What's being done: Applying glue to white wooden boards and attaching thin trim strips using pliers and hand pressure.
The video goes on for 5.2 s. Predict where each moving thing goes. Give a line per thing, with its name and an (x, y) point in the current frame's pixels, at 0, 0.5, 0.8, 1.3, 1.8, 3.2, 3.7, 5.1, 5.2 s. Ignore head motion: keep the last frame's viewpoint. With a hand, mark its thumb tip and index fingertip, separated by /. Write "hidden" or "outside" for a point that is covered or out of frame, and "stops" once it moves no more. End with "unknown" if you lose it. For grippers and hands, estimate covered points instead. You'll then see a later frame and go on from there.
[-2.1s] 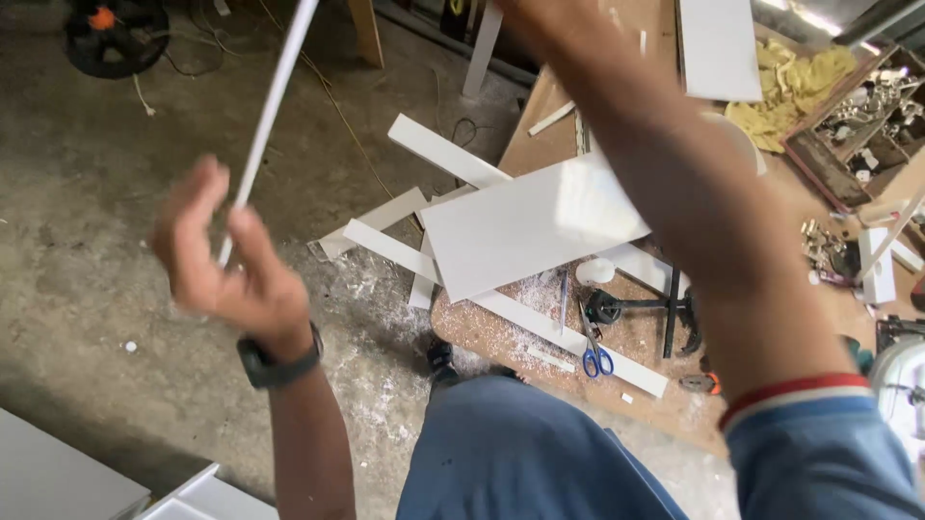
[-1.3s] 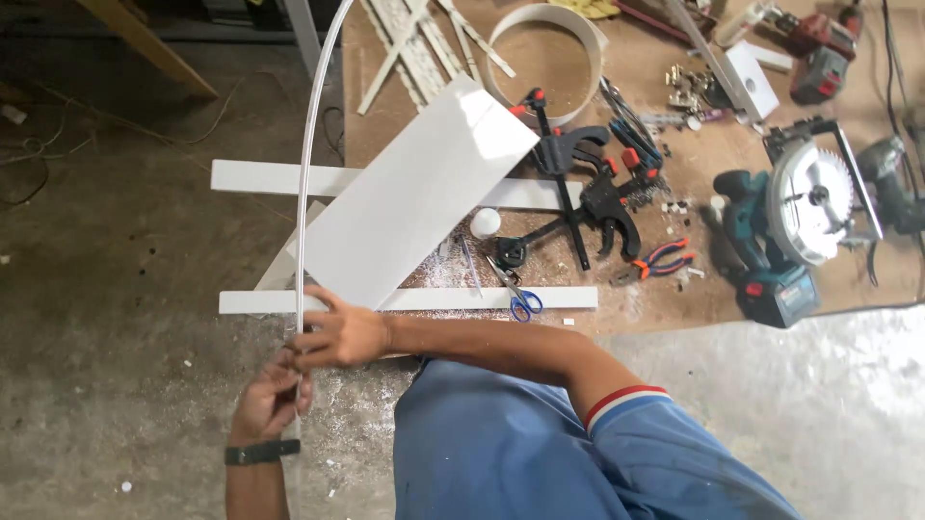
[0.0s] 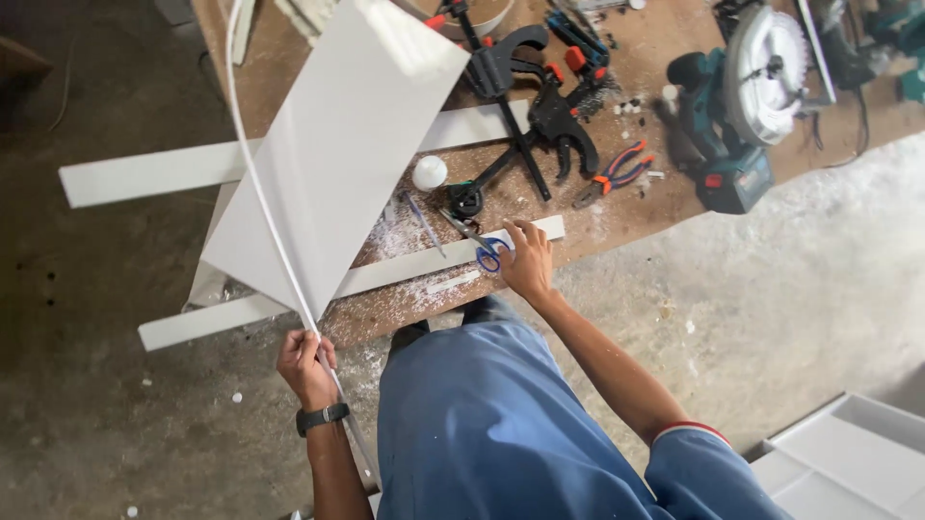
long curved white trim strip: (231, 36) (231, 49) (206, 31) (226, 68) outside outside outside outside outside
blue-handled scissors: (480, 243) (480, 243) (455, 250) (482, 281) (417, 336) (401, 344) (393, 335) (500, 236) (501, 233)
left hand: (311, 331)/(315, 337) (338, 327)/(341, 330) (359, 332)/(364, 338) (351, 335)/(359, 341) (350, 343)/(359, 348) (352, 337)/(360, 342) (348, 339)/(355, 340) (237, 357)/(244, 337) (249, 338)/(252, 331)
right hand: (502, 249)/(507, 222) (499, 253)/(496, 231) (483, 260)/(467, 232) (491, 299)/(465, 280) (428, 356)/(400, 330) (403, 365)/(413, 348) (406, 352)/(413, 333) (513, 244)/(518, 239) (518, 246)/(516, 240)

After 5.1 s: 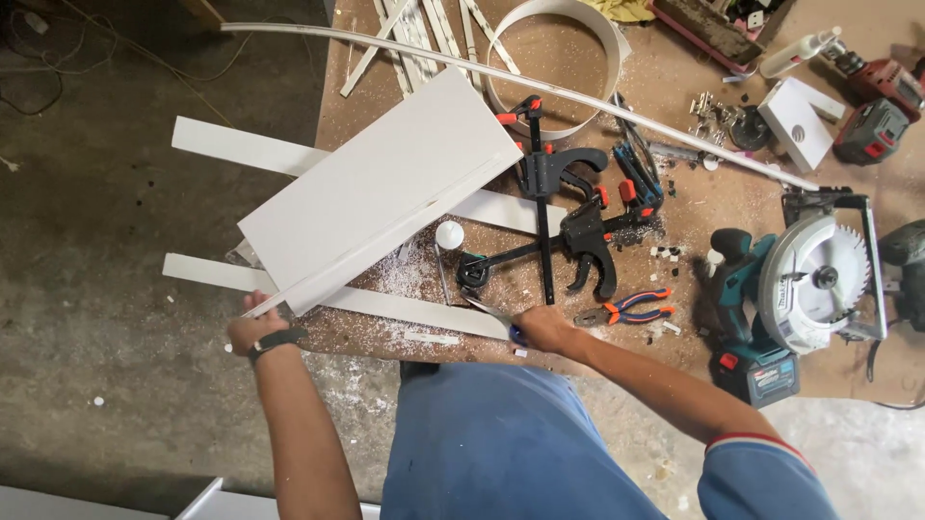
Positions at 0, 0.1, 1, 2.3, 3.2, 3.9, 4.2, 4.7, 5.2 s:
short white trim strip: (376, 234) (383, 229) (400, 228) (418, 219) hidden (401, 367) (381, 363) (333, 401) (338, 359)
orange and blue pliers: (626, 311) (626, 311) (626, 311) hidden (617, 293) (553, 343) (479, 349) (445, 352) (422, 334)
left hand: (240, 321)/(255, 306) (257, 310)/(263, 304) (285, 306)/(282, 302) (308, 312)/(295, 301) (212, 390)/(222, 386) (424, 332)/(429, 307) (407, 336)/(412, 311) (378, 338)/(382, 315) (360, 320)/(364, 302)
right hand: (517, 333)/(524, 331) (519, 337)/(520, 331) (519, 132)/(511, 129) (528, 136)/(527, 133) (627, 276)/(625, 253) (571, 378)/(563, 366) (496, 380)/(488, 349) (454, 388)/(455, 351) (437, 364)/(441, 350)

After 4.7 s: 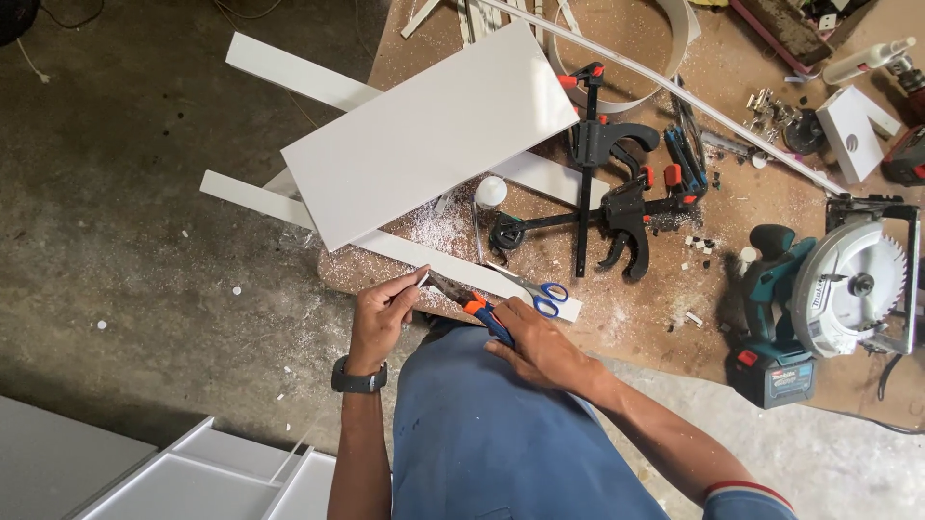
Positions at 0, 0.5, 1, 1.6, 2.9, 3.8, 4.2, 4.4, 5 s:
short white trim strip: (369, 344) (374, 307) (374, 291) (345, 361) (301, 373) (391, 297) (456, 151) (458, 171) (457, 190)
orange and blue pliers: (483, 312) (461, 292) (449, 275) (442, 284) (481, 273) (476, 263) stops
left hand: (418, 289)/(424, 269) (401, 272)/(406, 255) (388, 263)/(387, 243) (380, 271)/(378, 247) (247, 300)/(248, 291) (178, 373)/(210, 355) (282, 259)/(288, 256) (322, 260)/(317, 257) (345, 258)/(335, 261)
right hand: (487, 348)/(491, 313) (471, 324)/(476, 311) (469, 293)/(464, 282) (453, 318)/(444, 294) (485, 297)/(491, 274) (544, 230)/(514, 225) (576, 53)/(551, 78) (551, 91)/(544, 105) (548, 126)/(575, 113)

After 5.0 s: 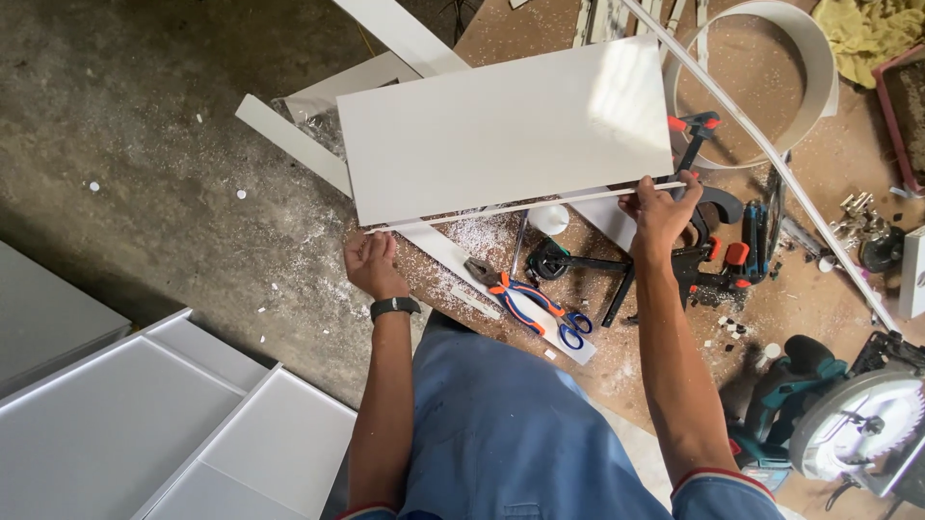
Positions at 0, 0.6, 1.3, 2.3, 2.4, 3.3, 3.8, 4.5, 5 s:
white rectangular board: (506, 131) (506, 131) (506, 131) (507, 130) (494, 134) (543, 150) (524, 157) (523, 148) (533, 148)
short white trim strip: (520, 207) (521, 207) (516, 209) (517, 205) (509, 207) (540, 145) (522, 141) (517, 130) (516, 134)
left hand: (376, 233)/(365, 231) (377, 230)/(365, 230) (375, 233)/(368, 233) (395, 222)/(386, 186) (397, 215)/(410, 183) (362, 183)/(379, 161) (380, 172)/(392, 147) (377, 162)/(377, 141) (378, 164)/(378, 148)
right hand: (645, 178)/(679, 171) (653, 183)/(675, 171) (649, 185)/(671, 173) (632, 193)/(679, 168) (633, 188)/(668, 164) (700, 113)/(704, 118) (701, 91)/(690, 109) (699, 84)/(697, 93) (709, 85)/(707, 86)

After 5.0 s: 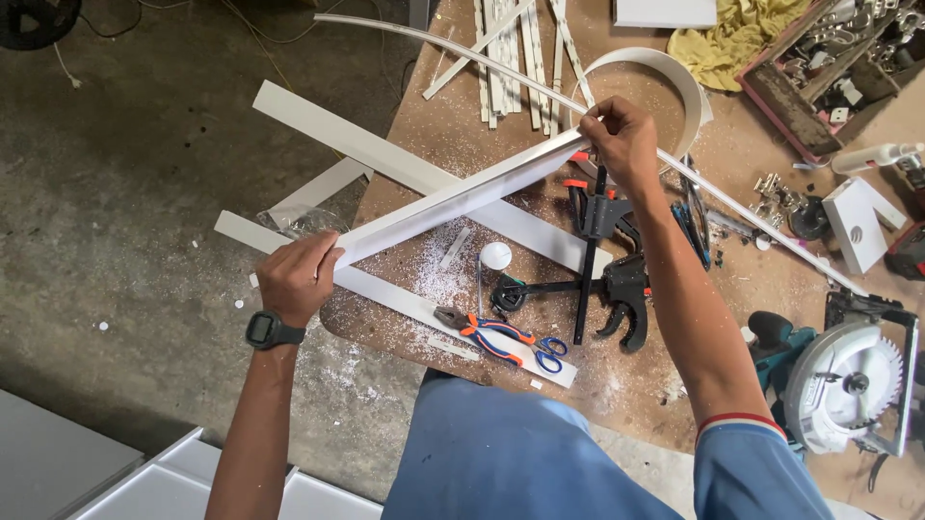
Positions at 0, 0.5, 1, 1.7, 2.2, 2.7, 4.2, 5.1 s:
white rectangular board: (460, 202) (467, 198) (471, 192) (465, 199) (448, 206) (451, 202) (405, 216) (415, 204)
short white trim strip: (445, 195) (436, 197) (425, 199) (427, 196) (420, 195) (422, 191) (390, 198) (401, 186)
left hand: (336, 247)/(333, 234) (330, 248)/(343, 233) (339, 243)/(342, 226) (272, 257)/(274, 258) (240, 257)/(267, 250) (270, 259)/(266, 251) (258, 256)/(258, 247) (250, 251)/(237, 254)
right hand: (586, 121)/(585, 123) (579, 125)/(585, 120) (404, 221)/(370, 219) (396, 226)/(360, 226) (333, 250)/(274, 246) (327, 248)/(273, 237) (549, 156)/(521, 97) (575, 140)/(591, 92)

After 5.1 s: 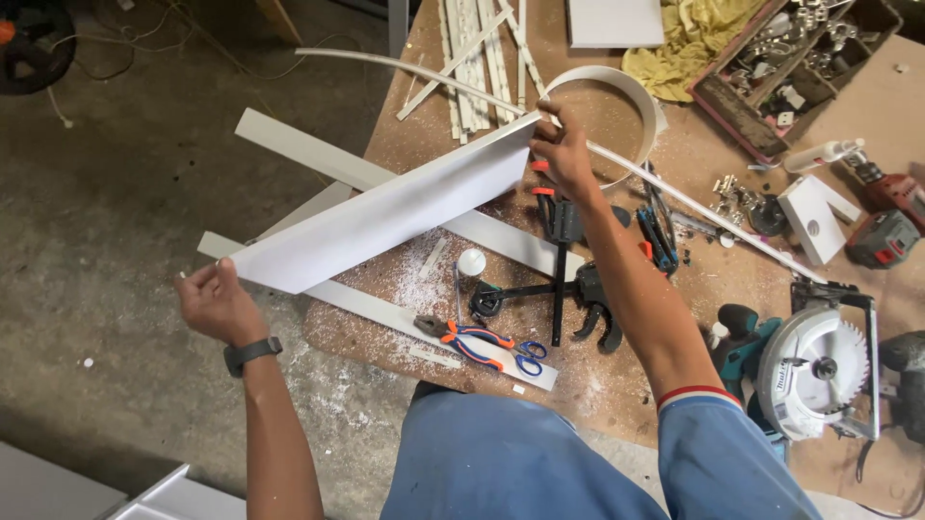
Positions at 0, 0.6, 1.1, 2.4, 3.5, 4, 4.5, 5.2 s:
white rectangular board: (387, 214) (380, 218) (382, 221) (428, 249) (398, 227) (438, 243) (406, 204) (388, 211)
short white trim strip: (369, 194) (370, 200) (374, 201) (418, 274) (409, 204) (437, 253) (460, 292) (345, 313)
left hand: (228, 261)/(215, 265) (225, 267)/(226, 271) (227, 276)/(222, 276) (265, 330)/(259, 311) (208, 291)/(249, 283) (263, 318)/(265, 290) (254, 291)/(235, 245) (290, 326)/(293, 324)
right hand: (530, 144)/(541, 99) (527, 114)/(522, 126) (540, 121)/(534, 126) (579, 175)/(556, 191) (650, 151)/(647, 166) (707, 251)/(691, 252) (680, 286)/(665, 287) (568, 275)/(554, 280)

